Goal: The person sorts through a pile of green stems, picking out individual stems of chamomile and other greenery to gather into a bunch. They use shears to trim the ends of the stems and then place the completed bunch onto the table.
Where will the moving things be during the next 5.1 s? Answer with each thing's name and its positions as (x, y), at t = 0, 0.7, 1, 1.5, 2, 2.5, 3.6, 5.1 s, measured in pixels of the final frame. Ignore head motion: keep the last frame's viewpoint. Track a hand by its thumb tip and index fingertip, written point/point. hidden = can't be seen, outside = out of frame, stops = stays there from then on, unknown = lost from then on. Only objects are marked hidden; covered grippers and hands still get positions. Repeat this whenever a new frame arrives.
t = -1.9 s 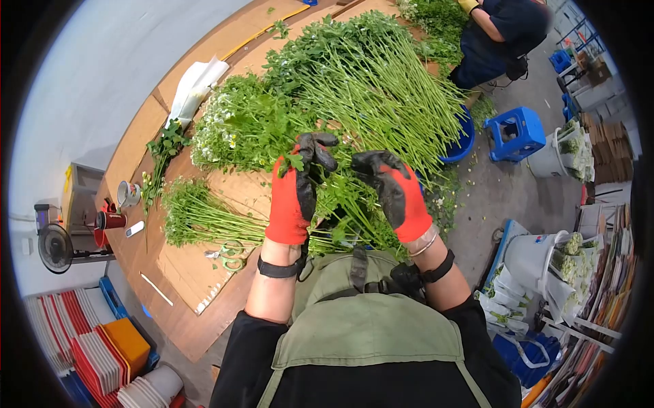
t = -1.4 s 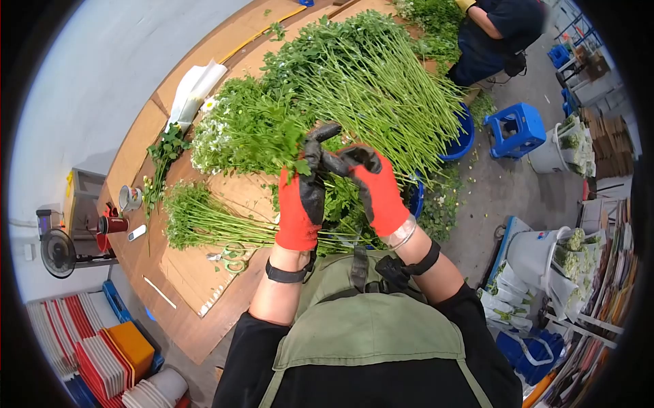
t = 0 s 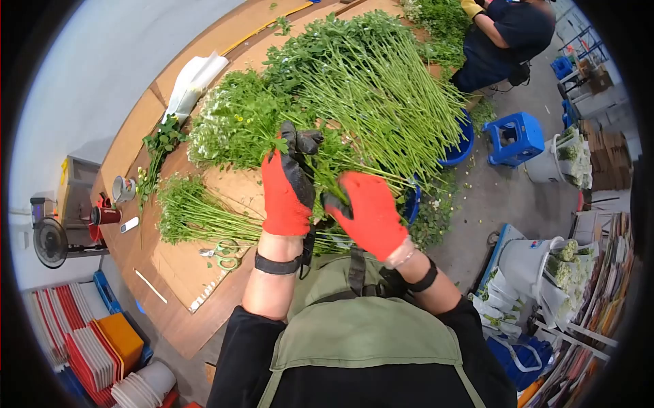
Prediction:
leafy chamomile stem: (319, 168) (260, 171) (208, 212) (225, 221) hidden hidden hidden hidden
leafy chamomile stem: hidden hidden hidden hidden (261, 145) (302, 117) (312, 153) (312, 181)
left hand: (285, 130)/(302, 141) (203, 141)/(216, 148) (156, 188)/(164, 178) (181, 206)/(173, 228) (240, 227)/(230, 219) (249, 188)/(235, 187) (278, 155)/(284, 122) (265, 136)/(282, 137)
right hand: (340, 198)/(347, 176) (372, 206)/(365, 206) (388, 218)/(398, 213) (338, 217)/(337, 193) (304, 193)/(297, 178) (360, 171)/(361, 151) (379, 208)/(384, 165) (369, 201)/(369, 174)

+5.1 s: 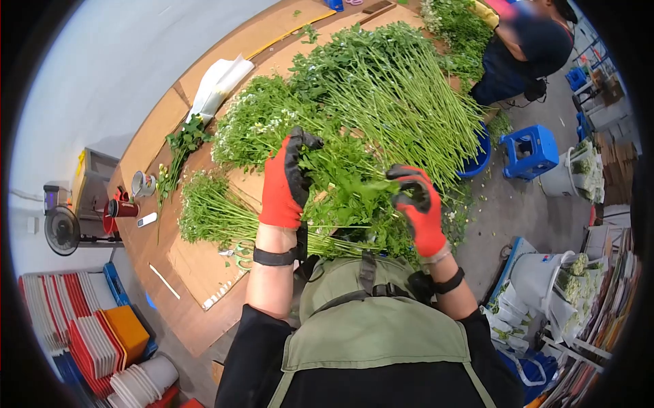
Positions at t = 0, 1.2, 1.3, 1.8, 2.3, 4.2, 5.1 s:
leafy chamomile stem: (342, 186) (359, 183) (351, 183) (354, 161) (363, 185) (350, 166) (407, 169)
left hand: (300, 140)/(316, 143) (336, 159)/(350, 131) (327, 153)/(335, 124) (307, 131)/(312, 122) (331, 144)/(334, 134) (341, 158)/(333, 130) (393, 158)/(405, 128)
right hand: (394, 208)/(396, 182) (378, 216)/(384, 174) (378, 231)/(373, 207) (396, 214)/(400, 180) (403, 243)/(402, 214) (361, 181)/(375, 153) (415, 178)/(435, 147)

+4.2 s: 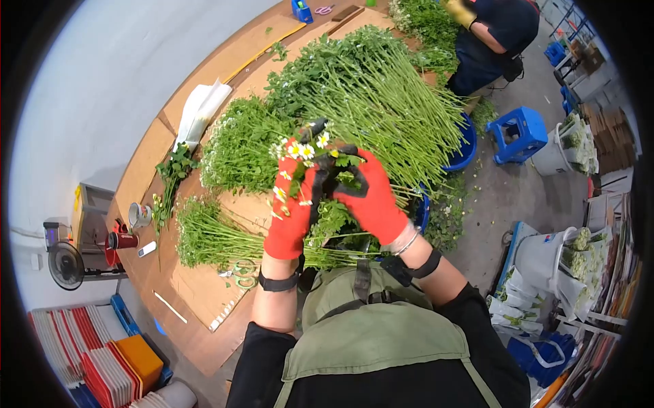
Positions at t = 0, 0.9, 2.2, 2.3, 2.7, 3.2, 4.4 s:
leafy chamomile stem: (322, 178) (376, 175) (379, 173) (376, 179) (354, 168) (369, 119) (330, 157)
left hand: (310, 173)/(300, 147) (362, 165)/(369, 134) (384, 137)/(401, 116) (370, 134)/(391, 124) (307, 105)/(332, 92) (336, 143)/(337, 126) (308, 123)/(311, 121)
right hand: (336, 192)/(346, 162) (384, 182)/(400, 149) (395, 177)/(402, 152) (403, 175)/(406, 157) (378, 216)/(385, 184) (410, 175)/(409, 170) (363, 210)/(364, 195)

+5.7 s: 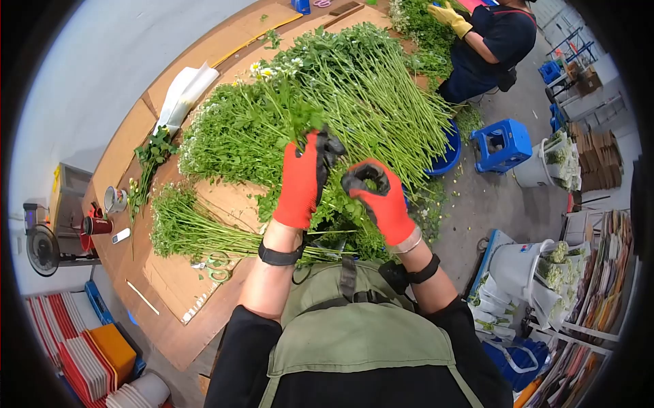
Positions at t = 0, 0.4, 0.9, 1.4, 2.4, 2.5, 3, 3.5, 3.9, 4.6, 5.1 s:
leafy chamomile stem: (312, 138) (307, 145) (302, 149) (276, 156) (280, 164) (286, 158) (361, 220) (221, 225) (212, 236) hidden hidden
leafy chamomile stem: hidden hidden hidden hidden hidden hidden hidden hidden hidden (244, 164) (277, 177)
left hand: (314, 130)/(315, 137) (300, 129)/(308, 137) (294, 133)/(307, 137) (275, 136)/(269, 131) (272, 133)/(284, 141) (284, 136)/(302, 148) (355, 236)/(354, 203) (191, 196)/(205, 192) (171, 239)/(153, 247) (254, 236)/(247, 225) (231, 172)/(246, 164)
right hand: (348, 197)/(357, 163) (357, 206)/(357, 181) (350, 226)/(357, 175) (383, 220)/(390, 202) (378, 231)/(378, 215) (383, 237)/(382, 220) (377, 233)/(376, 217) (374, 249)/(368, 237) (312, 240)/(306, 224) (312, 176)/(312, 162) (373, 214)/(369, 206)

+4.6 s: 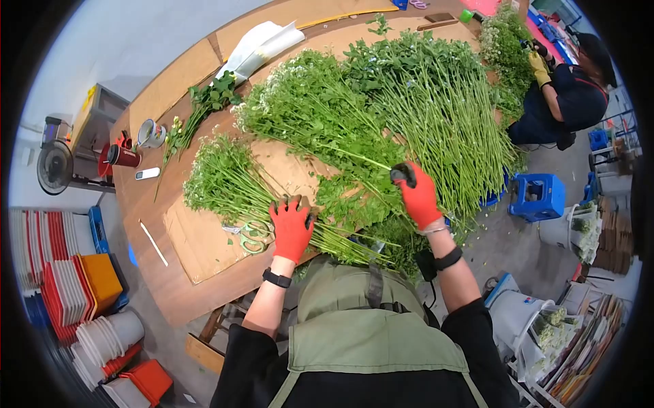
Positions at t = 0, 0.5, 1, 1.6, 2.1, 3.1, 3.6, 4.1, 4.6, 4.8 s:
leafy chamomile stem: (329, 143) (356, 167) (391, 170) (395, 176) (386, 183) (364, 186) (312, 196) (259, 212) hidden hidden
bushy chamomile stem: hidden hidden hidden hidden hidden hidden hidden hidden (349, 137) (363, 127)
left hand: (312, 219)/(307, 206) (316, 148)/(333, 145) (401, 198)/(403, 191) (404, 187)/(417, 164) (368, 193)/(385, 158) (363, 129)/(379, 175) (253, 154)/(278, 137) (251, 194)/(248, 202) (291, 222)/(282, 206) (294, 217)/(285, 201)
right hand: (398, 180)/(401, 166) (440, 234)/(436, 225) (416, 245)/(420, 224) (413, 219)/(427, 199) (440, 233)/(450, 222) (404, 234)/(408, 215) (414, 259)/(419, 251) (429, 243)/(437, 230) (416, 189)/(420, 179) (436, 183)/(441, 169)

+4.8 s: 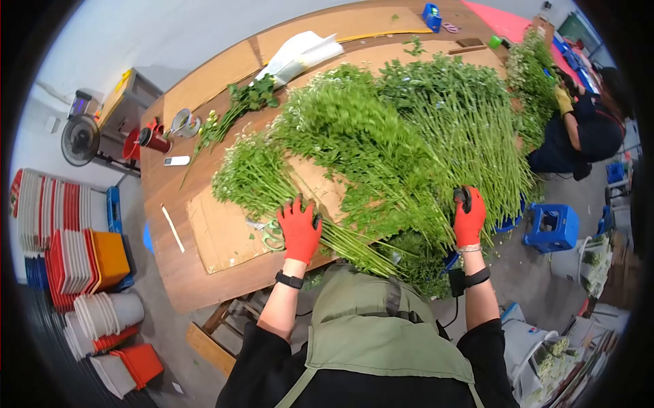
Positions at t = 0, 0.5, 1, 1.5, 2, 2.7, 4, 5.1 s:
bushy chamomile stem: (393, 141) (400, 136) (408, 158) (442, 186) (446, 215) (438, 214) (444, 226) (441, 172)
left hand: (320, 219)/(314, 202) (380, 201)/(379, 183) (366, 125)/(382, 125) (414, 187)/(415, 175) (450, 186)/(462, 175) (435, 156)/(453, 166) (448, 165)/(457, 178) (442, 123)/(446, 121)
right hand: (457, 199)/(462, 187) (454, 208)/(459, 198) (461, 250)/(466, 239) (441, 270)/(452, 250) (452, 259)/(473, 226) (449, 248)/(458, 223) (464, 258)/(480, 230) (454, 251)/(459, 235)

